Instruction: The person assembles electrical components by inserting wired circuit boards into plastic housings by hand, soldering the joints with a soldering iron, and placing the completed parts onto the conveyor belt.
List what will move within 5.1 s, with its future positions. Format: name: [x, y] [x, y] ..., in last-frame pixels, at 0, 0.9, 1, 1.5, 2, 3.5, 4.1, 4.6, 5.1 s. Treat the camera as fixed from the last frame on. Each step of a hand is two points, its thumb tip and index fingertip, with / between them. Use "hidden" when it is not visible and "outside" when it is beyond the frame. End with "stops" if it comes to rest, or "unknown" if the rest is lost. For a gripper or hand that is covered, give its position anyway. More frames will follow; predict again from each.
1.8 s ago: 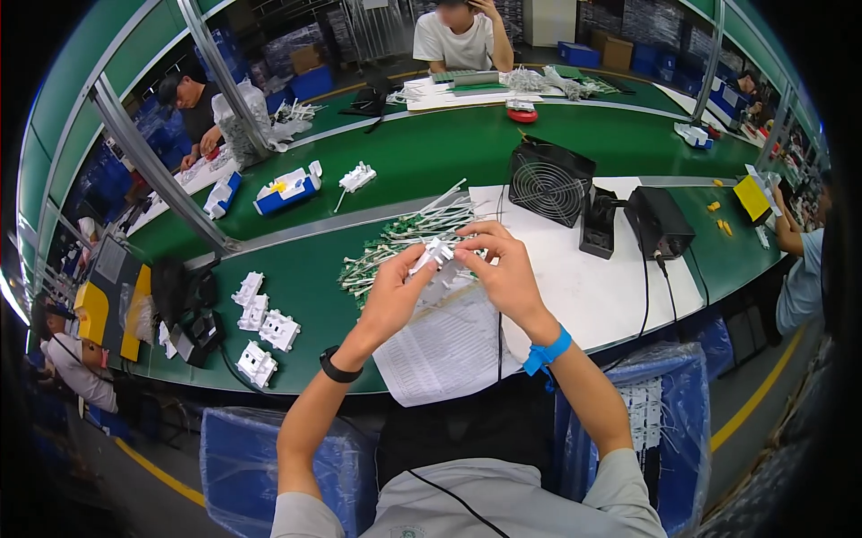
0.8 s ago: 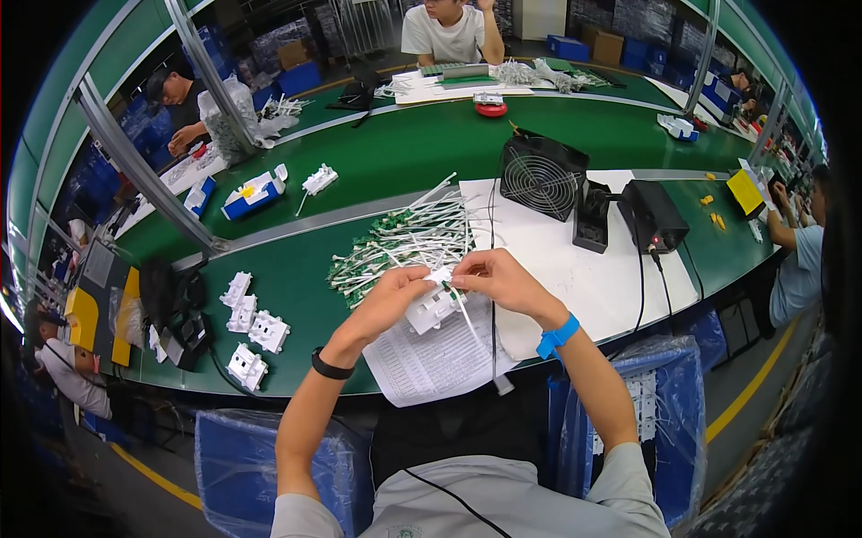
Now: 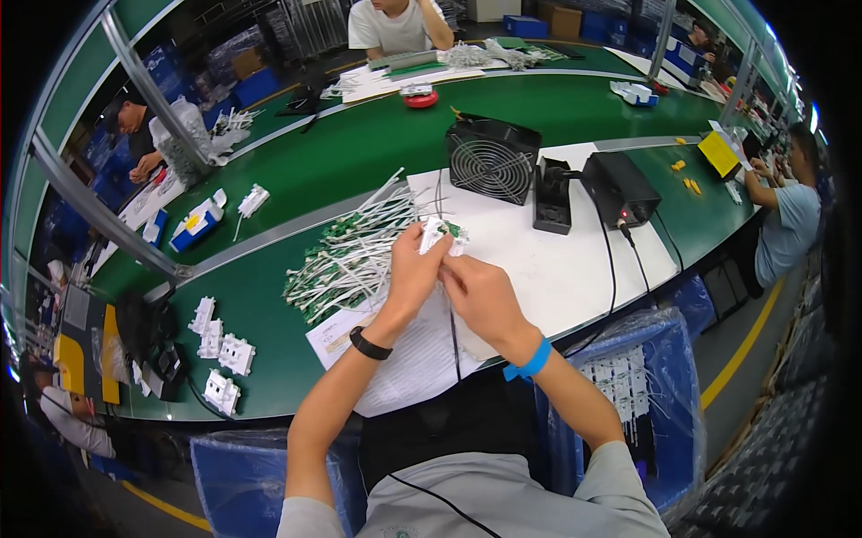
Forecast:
white plastic housing: [442, 239] [500, 274] [504, 275] [491, 269] [492, 269] [486, 265] [493, 258] [498, 253] [502, 252]
green circuit board with white wire: [448, 230] [512, 267] [513, 268] [501, 264] [501, 264] [498, 263] [501, 253] [504, 244] [508, 235]
black soldering iron: [568, 175] [624, 204] [622, 221] [578, 247] [567, 251] [568, 257] [568, 259] [589, 244] [561, 238]
left hand: [449, 235]/[444, 228] [504, 276]/[496, 250] [504, 286]/[501, 258] [476, 289]/[495, 272] [477, 289]/[495, 272] [472, 283]/[488, 270] unknown
right hand: [449, 268]/[451, 259] [627, 200]/[620, 195] [631, 217]/[622, 210] [564, 239]/[571, 240] [548, 251]/[556, 249] [548, 260]/[556, 258] [547, 261]/[555, 259] [577, 239]/[583, 243] [543, 229]/[551, 232]

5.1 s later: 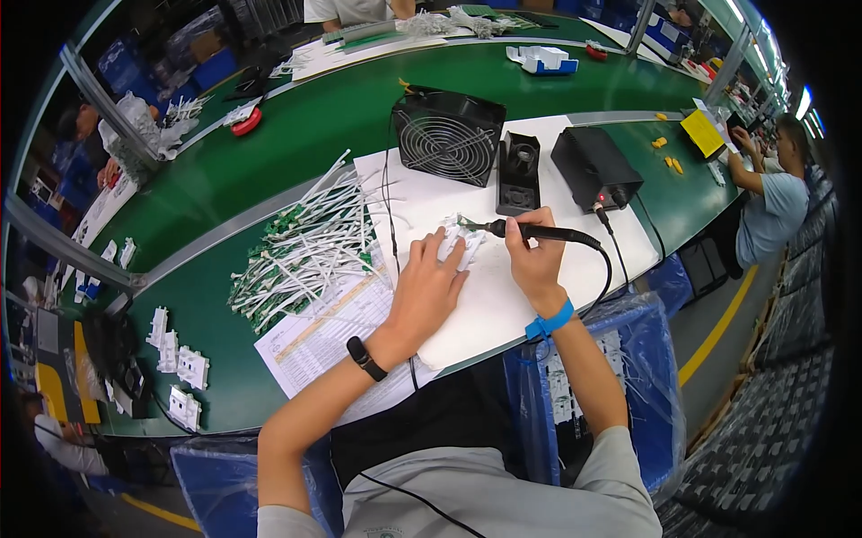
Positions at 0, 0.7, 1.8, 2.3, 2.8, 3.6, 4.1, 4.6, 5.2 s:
white plastic housing: [459, 242] [452, 240] [449, 239] [443, 242] [442, 239] [428, 240] [362, 275] [186, 216] [115, 259]
black soldering iron: [525, 231] [524, 227] [545, 230] [544, 229] [563, 230] [549, 159] [532, 152] stops
left hand: [464, 276]/[459, 243] [472, 273]/[462, 243] [473, 272]/[462, 243] [472, 271]/[462, 242] [472, 269]/[463, 241] [470, 268]/[463, 240] [452, 288]/[447, 251] [236, 197]/[224, 200] [175, 329]/[158, 331]
right hand: [506, 217]/[514, 220] [504, 217]/[512, 220] [530, 217]/[537, 221] [530, 217]/[537, 221] [552, 215]/[557, 220] [528, 156]/[534, 149] [528, 155]/[534, 147] [523, 213]/[532, 202] [295, 225]/[295, 215]

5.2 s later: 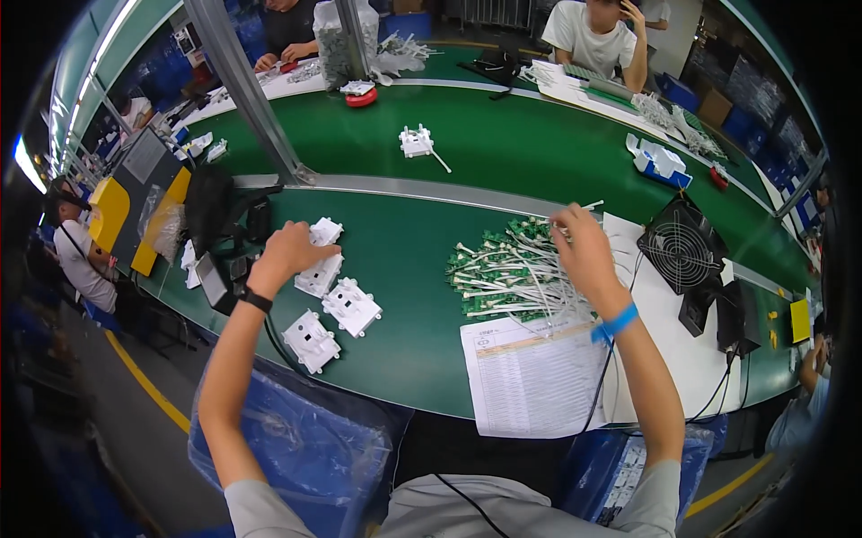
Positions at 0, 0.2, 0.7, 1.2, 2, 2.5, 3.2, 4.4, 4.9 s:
black soldering iron: [714, 291] [714, 291] [714, 291] [714, 291] [714, 291] [714, 291] [715, 287] [697, 362] [691, 361]
white plastic housing: [323, 234] [329, 227] [394, 225] [565, 350] [617, 349] [597, 319] [634, 367] [655, 347] [656, 345]
green circuit board with white wire: hidden [545, 222] [601, 158] [569, 298] [630, 311] [601, 292] [642, 357] [654, 343] [654, 343]
left hand: [333, 251]/[302, 239] [339, 241]/[310, 228] [402, 254]/[393, 197] [534, 358]/[566, 271] [601, 307]/[607, 299] [585, 275]/[583, 277] [642, 363]/[635, 340] [634, 363]/[650, 349] [632, 363]/[650, 350]
right hand: [555, 241]/[560, 234] [543, 228]/[546, 220] [596, 168]/[602, 157] [572, 319]/[567, 291] [624, 326]/[636, 308] [608, 337]/[605, 323] [715, 289]/[718, 289] [700, 349]/[698, 355] [691, 349]/[694, 354]

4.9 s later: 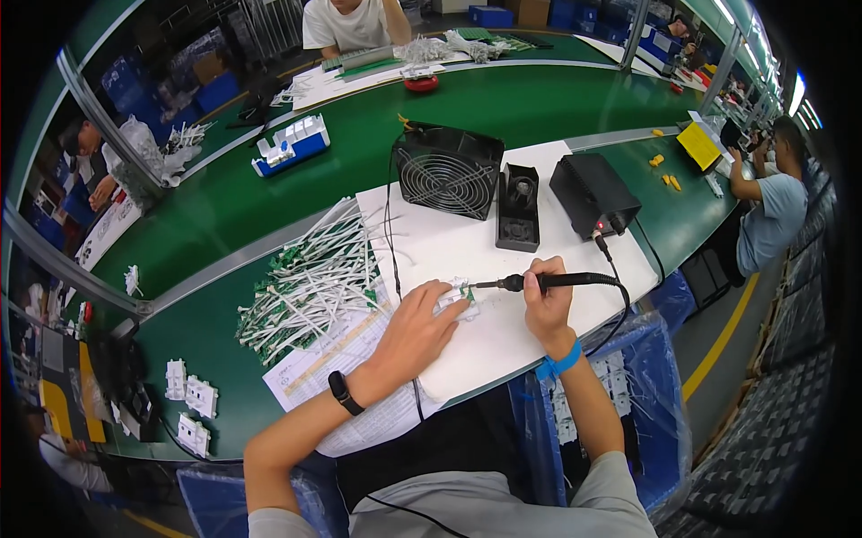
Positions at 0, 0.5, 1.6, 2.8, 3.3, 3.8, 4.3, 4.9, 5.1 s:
green circuit board with white wire: [466, 292] [465, 292] [458, 292] [458, 280] [469, 271] stops
left hand: [451, 325]/[463, 302] [451, 324]/[462, 303] [437, 318]/[455, 289] [447, 317]/[449, 290] [474, 323]/[462, 285] stops

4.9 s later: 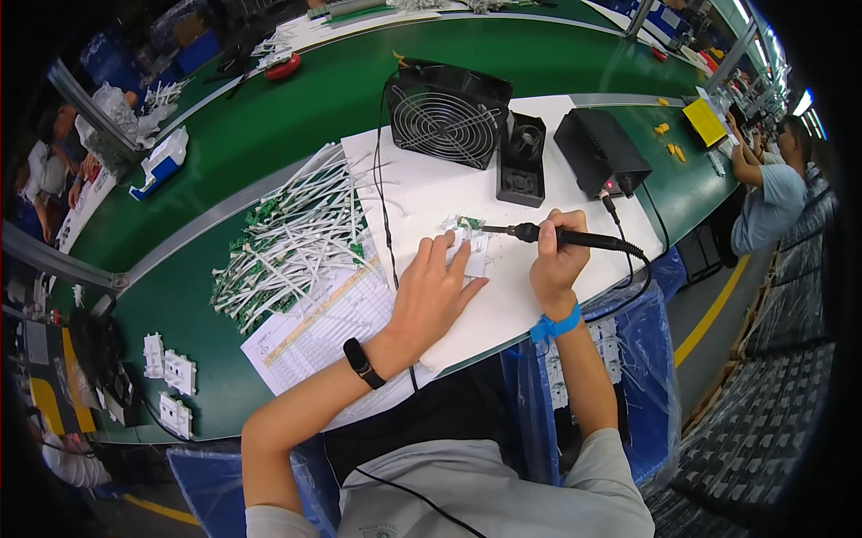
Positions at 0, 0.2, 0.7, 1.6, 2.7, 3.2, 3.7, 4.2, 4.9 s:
black soldering iron: [552, 235] [554, 235] [553, 234] [597, 185] [539, 131] stops
white plastic housing: [466, 245] [464, 245] [463, 246] [459, 246] [215, 156] [128, 218] stops
white plastic housing: [179, 371] [179, 371] [179, 371] [179, 371] [179, 371] [179, 371] [184, 358] [209, 385] [261, 380]
green circuit board with white wire: hidden hidden hidden hidden hidden [277, 189] [252, 126] [189, 320] [252, 320]
left hand: [478, 281]/[464, 244] [478, 281]/[464, 243] [479, 280]/[464, 244] [479, 280]/[464, 244] [257, 156]/[229, 152] [193, 356]/[167, 327] [202, 364]/[180, 331] [245, 393]/[168, 300] [282, 383]/[199, 281]
right hand: [540, 219]/[548, 226] [542, 218]/[549, 227] [540, 219]/[547, 226] [588, 169]/[591, 175] [496, 252]/[502, 256] [277, 201]/[276, 190] [249, 131]/[253, 122] [207, 333]/[195, 325] [258, 329]/[250, 318]

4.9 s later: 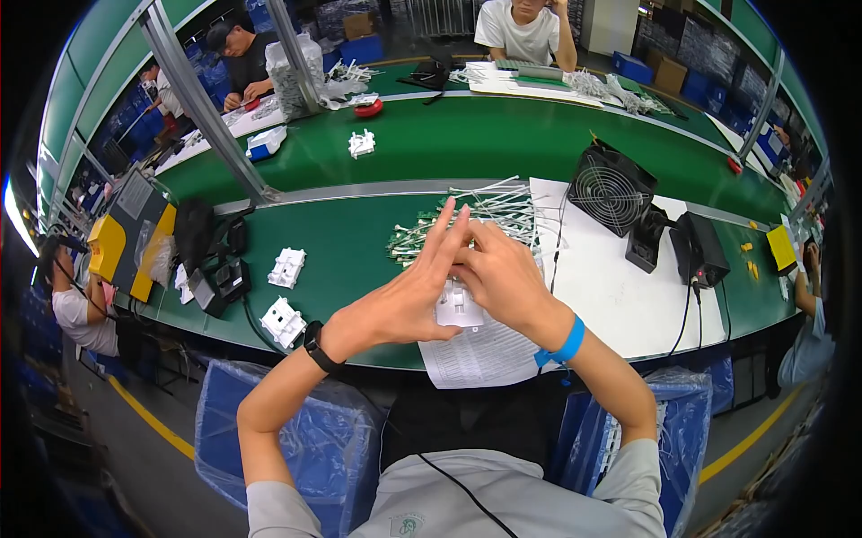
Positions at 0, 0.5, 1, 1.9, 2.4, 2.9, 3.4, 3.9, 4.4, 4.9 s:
black soldering iron: [664, 222] [664, 222] [664, 222] [664, 222] [690, 250] [667, 284] [648, 292] [644, 297] [646, 294] [652, 295]
white plastic housing: [458, 303] [481, 305] [488, 290] [585, 271] [596, 283] stops
green circuit board with white wire: [458, 262] [481, 268] [503, 275] [590, 262] [599, 281] stops
left hand: [452, 321]/[464, 207] [465, 321]/[529, 259] [504, 277]/[494, 271] [586, 264]/[576, 243] [594, 284]/[592, 262] [582, 303]/[597, 284] [573, 298]/[594, 281] stops
right hand: [457, 271]/[457, 260] [483, 278]/[475, 271] [503, 270]/[505, 275] [643, 253]/[646, 257] [688, 236]/[691, 238] [666, 267]/[666, 272] [643, 276]/[649, 281] [637, 281]/[645, 285] [641, 278]/[647, 282] [650, 279]/[653, 284]

